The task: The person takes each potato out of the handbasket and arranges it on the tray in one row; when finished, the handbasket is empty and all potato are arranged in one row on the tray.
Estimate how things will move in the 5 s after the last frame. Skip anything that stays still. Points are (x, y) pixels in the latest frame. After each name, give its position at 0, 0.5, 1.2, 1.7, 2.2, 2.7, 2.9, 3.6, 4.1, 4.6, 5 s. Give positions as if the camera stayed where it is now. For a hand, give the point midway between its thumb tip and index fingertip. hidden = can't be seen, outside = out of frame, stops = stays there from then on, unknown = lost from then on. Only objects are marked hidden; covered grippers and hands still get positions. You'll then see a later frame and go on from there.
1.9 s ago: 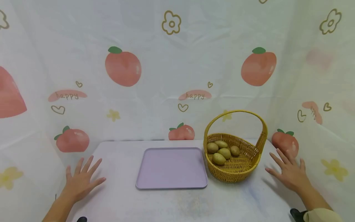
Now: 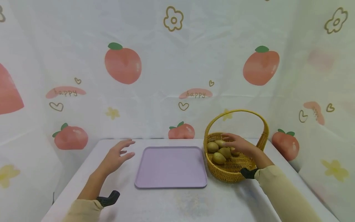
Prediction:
yellow-brown potato: (219, 158) (219, 158) (215, 159) (216, 158) (219, 153) (203, 154) (194, 156) (165, 166) (151, 170) (143, 171) (146, 171)
left hand: (132, 149) (136, 163) (136, 169) (136, 172) (137, 174) stops
right hand: (221, 140) (210, 158) (211, 163) (212, 160) (214, 154) (199, 156) (190, 157) (161, 168) (147, 171) (139, 172) (144, 172)

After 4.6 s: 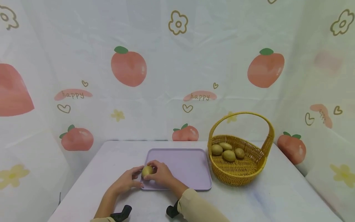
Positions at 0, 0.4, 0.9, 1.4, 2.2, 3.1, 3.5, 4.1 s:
right hand: (143, 173) (148, 173) (151, 174) (172, 167) (208, 155) (221, 147) (223, 158) (222, 152)

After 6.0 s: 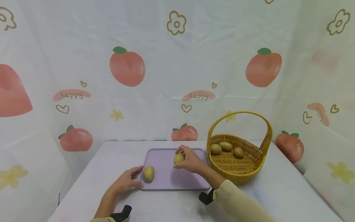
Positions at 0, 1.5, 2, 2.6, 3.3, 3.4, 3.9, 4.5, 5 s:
yellow-brown potato: (179, 159) (160, 173) stops
right hand: (173, 162) (155, 172) (168, 164) (200, 151) (222, 135) (224, 135) (225, 142) (225, 151) (228, 156)

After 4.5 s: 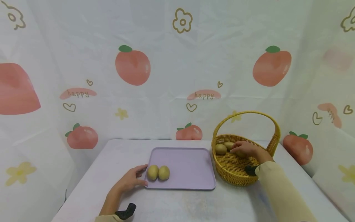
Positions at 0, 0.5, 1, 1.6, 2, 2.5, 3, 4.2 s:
small brown potato: (242, 153) (239, 153) (237, 150) (228, 150) (222, 154) (202, 164) (185, 171) (175, 174)
right hand: (231, 152) (233, 157) (231, 152) (224, 152) (218, 156) (198, 166) (181, 173) (175, 174)

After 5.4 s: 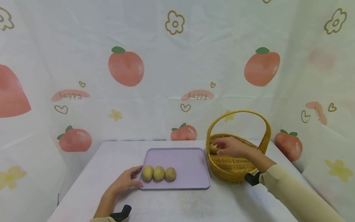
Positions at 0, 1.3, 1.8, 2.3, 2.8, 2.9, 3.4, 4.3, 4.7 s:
yellow-brown potato: (214, 149) (214, 150) (213, 151) (213, 149) (218, 145) (218, 145) (217, 152) (194, 165) (186, 171)
right hand: (213, 150) (209, 151) (211, 154) (210, 152) (215, 147) (214, 147) (212, 154) (189, 168) (180, 173)

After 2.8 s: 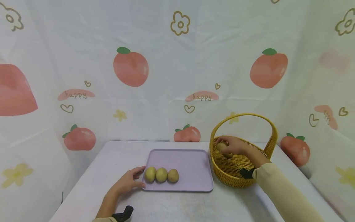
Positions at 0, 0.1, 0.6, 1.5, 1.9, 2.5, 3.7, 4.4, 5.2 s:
yellow-brown potato: (222, 147) (222, 147) (220, 155) (197, 167) (188, 172) (184, 174) stops
right hand: (218, 149) (218, 149) (216, 156) (192, 170) (183, 175) (178, 176) (203, 160) (221, 144) (220, 148)

